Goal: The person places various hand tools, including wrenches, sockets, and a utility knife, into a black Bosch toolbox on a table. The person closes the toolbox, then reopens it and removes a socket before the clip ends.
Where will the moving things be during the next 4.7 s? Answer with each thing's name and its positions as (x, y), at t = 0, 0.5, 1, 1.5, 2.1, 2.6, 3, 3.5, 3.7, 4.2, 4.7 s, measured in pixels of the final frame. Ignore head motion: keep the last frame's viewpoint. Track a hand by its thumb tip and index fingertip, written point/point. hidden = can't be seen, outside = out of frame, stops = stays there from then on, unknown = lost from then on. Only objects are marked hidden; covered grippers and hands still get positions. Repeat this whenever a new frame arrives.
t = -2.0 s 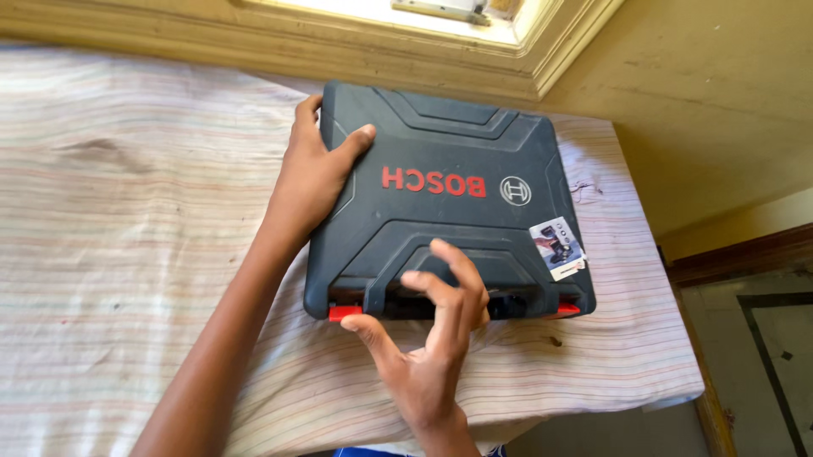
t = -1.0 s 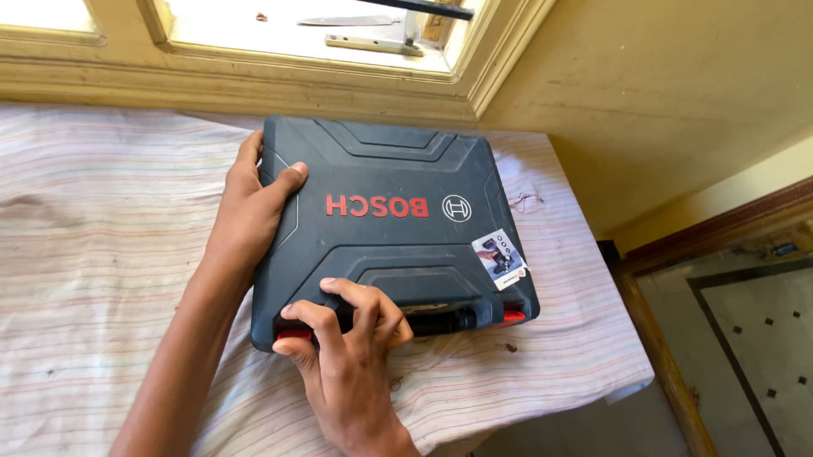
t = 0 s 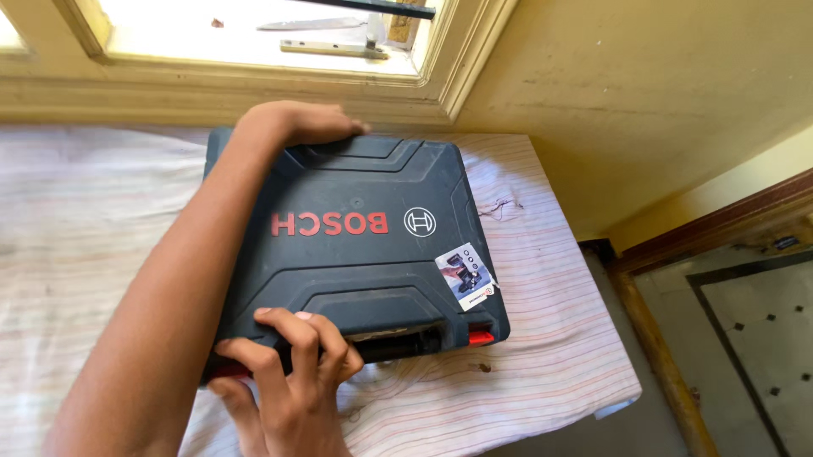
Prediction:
black Bosch toolbox: (349, 248) (345, 239) (354, 254) (349, 247) (349, 247) (334, 251) (332, 255) (331, 253) (333, 256) (345, 239) (334, 246)
left hand: (369, 123)/(345, 122) (358, 114)/(348, 113) (228, 168)/(259, 172) (211, 160)/(253, 174) (203, 162)/(251, 176) (197, 166)/(240, 173) (202, 165)/(243, 172) (204, 166)/(244, 174) (206, 167)/(245, 175) (212, 163)/(249, 170) (205, 164)/(246, 168)
right hand: (211, 381)/(230, 346) (211, 372)/(218, 360) (210, 394)/(224, 374) (213, 385)/(226, 371) outside/(241, 445) (452, 366)/(480, 327) (448, 346)/(465, 328) (440, 345)/(460, 334) (444, 346)/(462, 337) (458, 373)/(465, 381) (451, 380)/(534, 298)

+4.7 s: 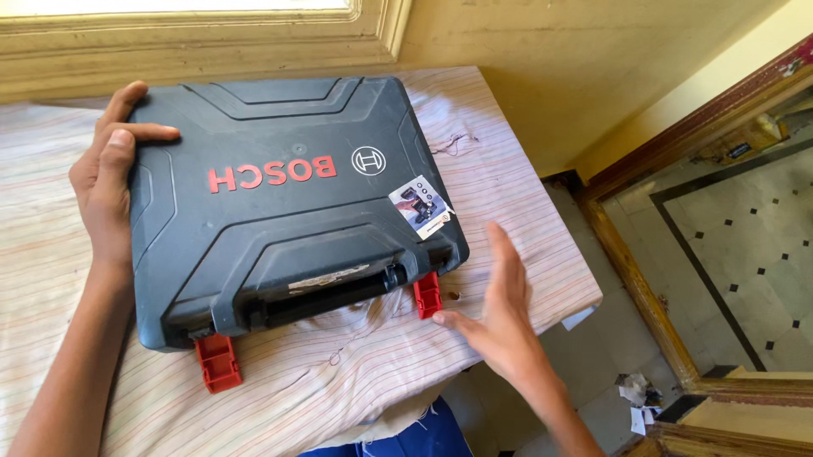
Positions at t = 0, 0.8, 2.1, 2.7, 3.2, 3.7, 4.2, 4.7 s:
black Bosch toolbox: (290, 208) (308, 207) (298, 191) (299, 198) (305, 199) (306, 195) (300, 204) (290, 201)
bunch of three tubular socket wrenches: hidden hidden (376, 206) (376, 206) (376, 206) (386, 215) (389, 222) (385, 228)
left hand: (123, 137)/(174, 138) (84, 125)/(132, 89) (92, 134)/(89, 95) (98, 128)/(108, 122) (120, 132)/(123, 120) (129, 132)/(142, 124) (128, 128)/(137, 118) (121, 132)/(131, 124)
right hand: (432, 320)/(499, 227) (496, 208)/(507, 145) (406, 92)/(389, 99) (392, 107)/(400, 114) (338, 160)/(339, 156) (340, 171)/(348, 170) (333, 184)/(333, 171) (336, 189)/(328, 163)

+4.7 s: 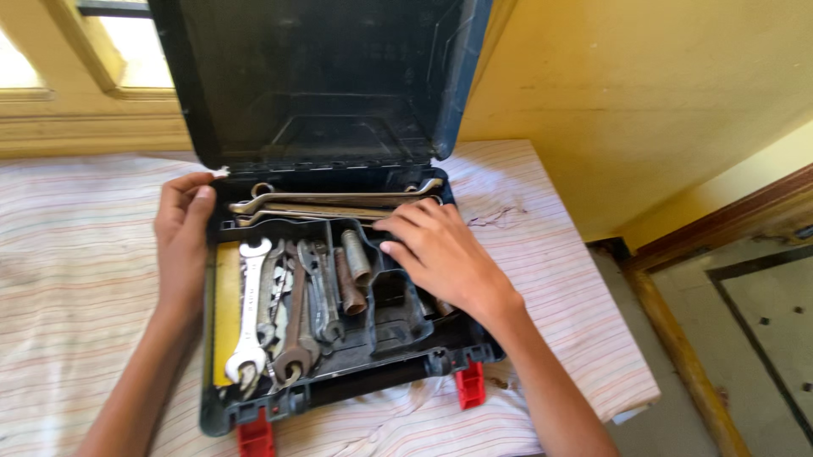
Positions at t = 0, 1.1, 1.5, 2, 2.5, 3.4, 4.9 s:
black Bosch toolbox: (340, 254) (345, 255) (350, 253) (365, 248) (367, 247) (363, 244) (363, 241)
bunch of three tubular socket wrenches: (429, 287) (438, 271) (438, 274) (446, 272) (446, 273) (457, 251) outside
left hand: (205, 190)/(213, 181) (209, 191)/(217, 182) (209, 190)/(216, 181) (217, 184)/(227, 174) (218, 184)/(227, 175) (213, 186)/(223, 178) (195, 207)/(223, 175)
right hand: (386, 247)/(379, 221) (387, 232)/(399, 220) (397, 218)/(413, 236) (400, 215)/(416, 230) (403, 211)/(420, 227) (450, 185)/(474, 201) (74, 264)/(92, 234)

